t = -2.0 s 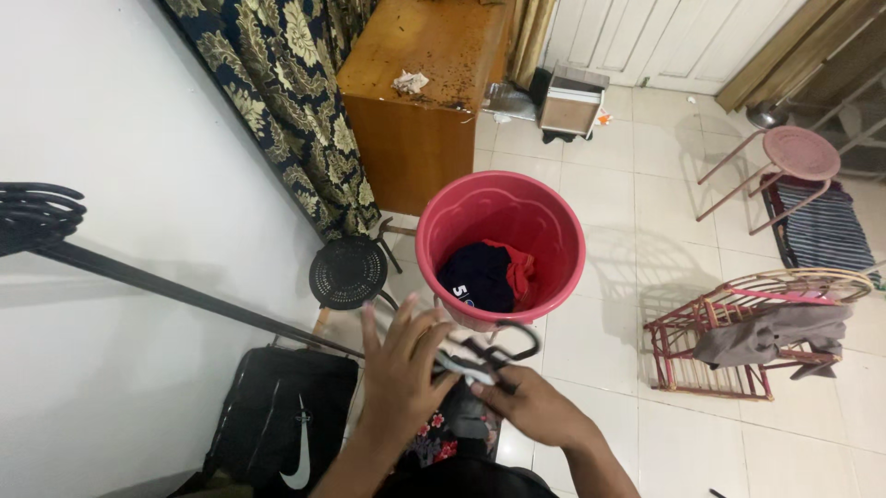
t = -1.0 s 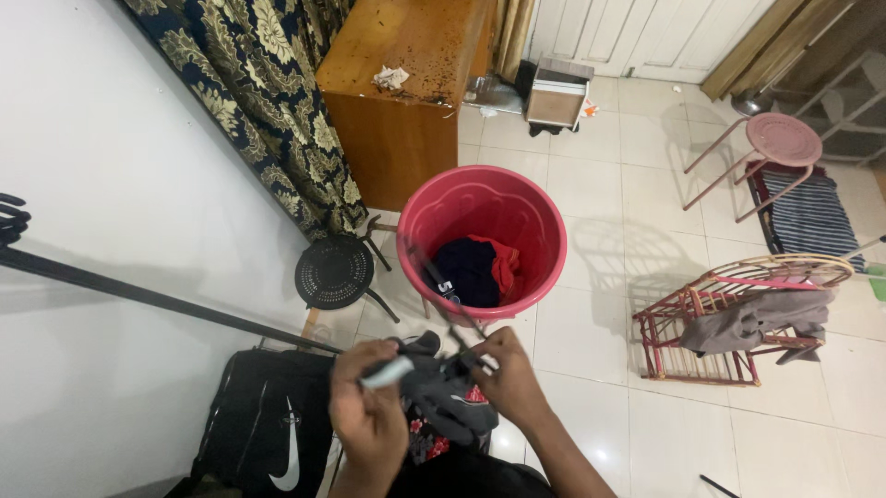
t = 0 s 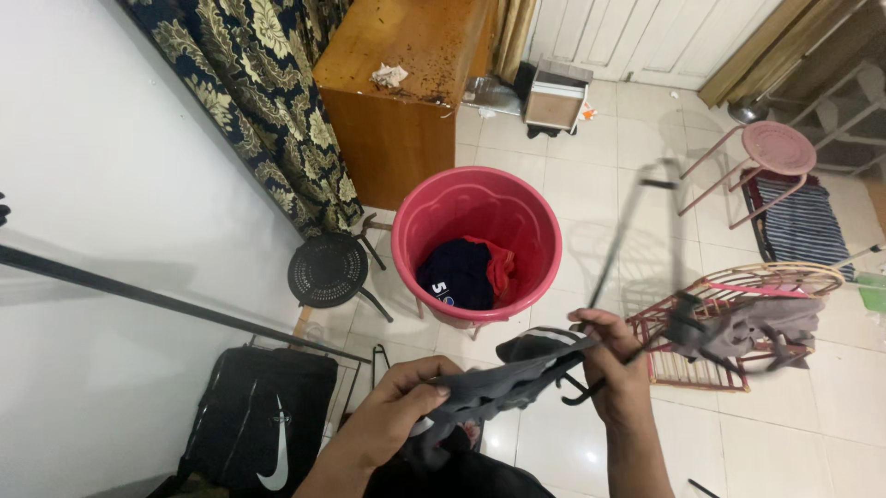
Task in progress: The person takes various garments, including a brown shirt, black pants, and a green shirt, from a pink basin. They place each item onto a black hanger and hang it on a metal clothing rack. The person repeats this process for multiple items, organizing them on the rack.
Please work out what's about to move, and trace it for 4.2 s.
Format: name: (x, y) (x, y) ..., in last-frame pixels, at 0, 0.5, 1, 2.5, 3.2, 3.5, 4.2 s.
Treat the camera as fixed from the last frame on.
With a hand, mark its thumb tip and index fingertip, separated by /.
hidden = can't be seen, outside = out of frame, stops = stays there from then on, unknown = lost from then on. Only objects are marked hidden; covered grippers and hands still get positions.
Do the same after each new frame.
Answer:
dark grey shirt with white stripes: (491, 387) (448, 404) (418, 398) (432, 363) (472, 377) (456, 362) (444, 380)
black plastic hanger: (651, 297) (669, 374) (586, 331) (439, 355) (462, 364) (453, 353) (440, 353)
left hand: (447, 394)/(466, 400) (453, 410)/(475, 349) (404, 410)/(423, 350) (391, 344)/(396, 330) (442, 387)/(443, 375) (430, 371)/(423, 367) (406, 370)/(411, 347)
right hand: (587, 342)/(583, 312) (505, 384)/(513, 388) (477, 370)/(457, 376) (473, 381)/(484, 371) (510, 357)/(525, 300) (505, 354)/(508, 346) (503, 358)/(505, 343)

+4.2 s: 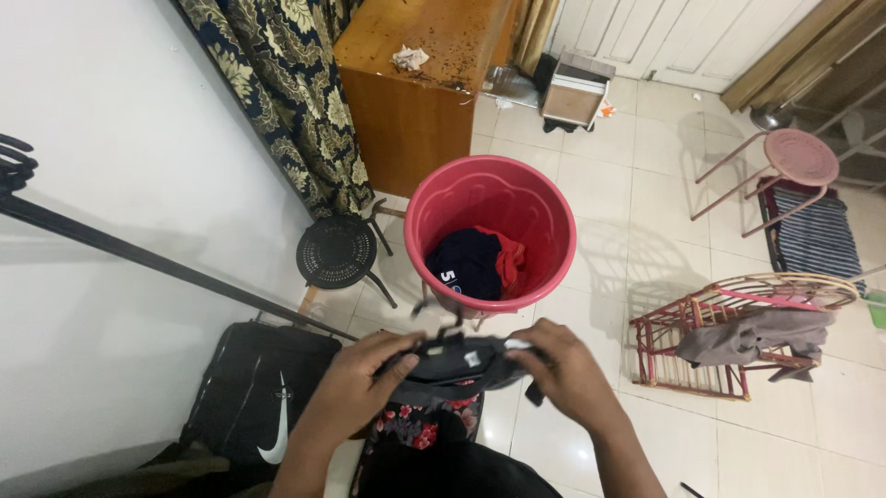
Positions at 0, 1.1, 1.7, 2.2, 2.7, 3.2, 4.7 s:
dark grey shirt with white stripes: (454, 373) (472, 365) (438, 380) (357, 362) (275, 426) (171, 458) outside
black plastic hanger: (451, 346) (475, 337) (426, 333) (343, 337) (263, 391) (27, 425) hidden
left hand: (417, 362)/(422, 338) (416, 362)/(405, 355) (350, 396)/(369, 387) (312, 426)/(339, 394) (118, 444)/(130, 426) outside outside
right hand: (514, 356)/(517, 340) (544, 344)/(541, 335) (538, 308)/(543, 283) (390, 367)/(395, 322) (374, 398)/(375, 392) (195, 453)/(199, 471) unknown

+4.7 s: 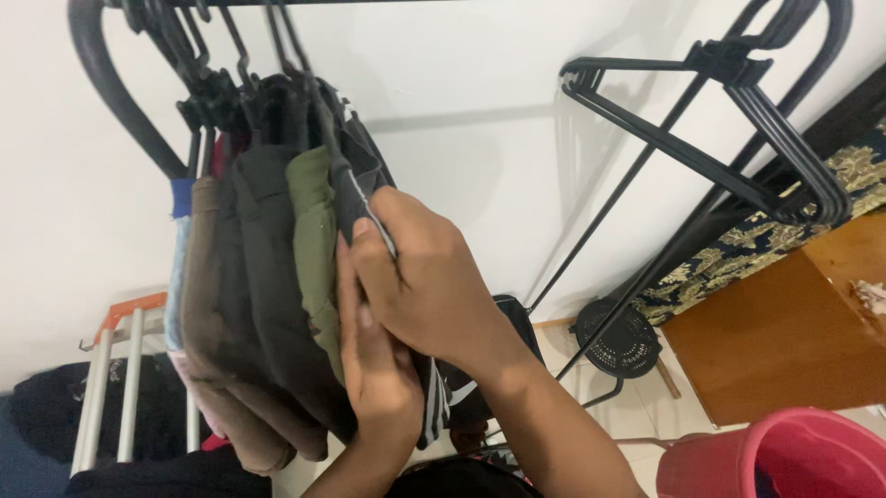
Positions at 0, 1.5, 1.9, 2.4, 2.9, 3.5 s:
dark grey shirt with white stripes: (381, 235) (365, 260) (365, 260) (365, 260) (365, 260) hidden
black plastic hanger: hidden hidden hidden (746, 110) (699, 351) (752, 495)
left hand: (358, 304)/(352, 241) (584, 443)/(590, 437) (606, 420)/(614, 418) (588, 384)/(593, 380) (641, 335)/(613, 290) (731, 484)/(719, 485)
right hand: (364, 224)/(387, 244) (703, 310)/(729, 303) (785, 184)/(824, 172) (810, 171)/(849, 172) (807, 422)/(847, 425) outside

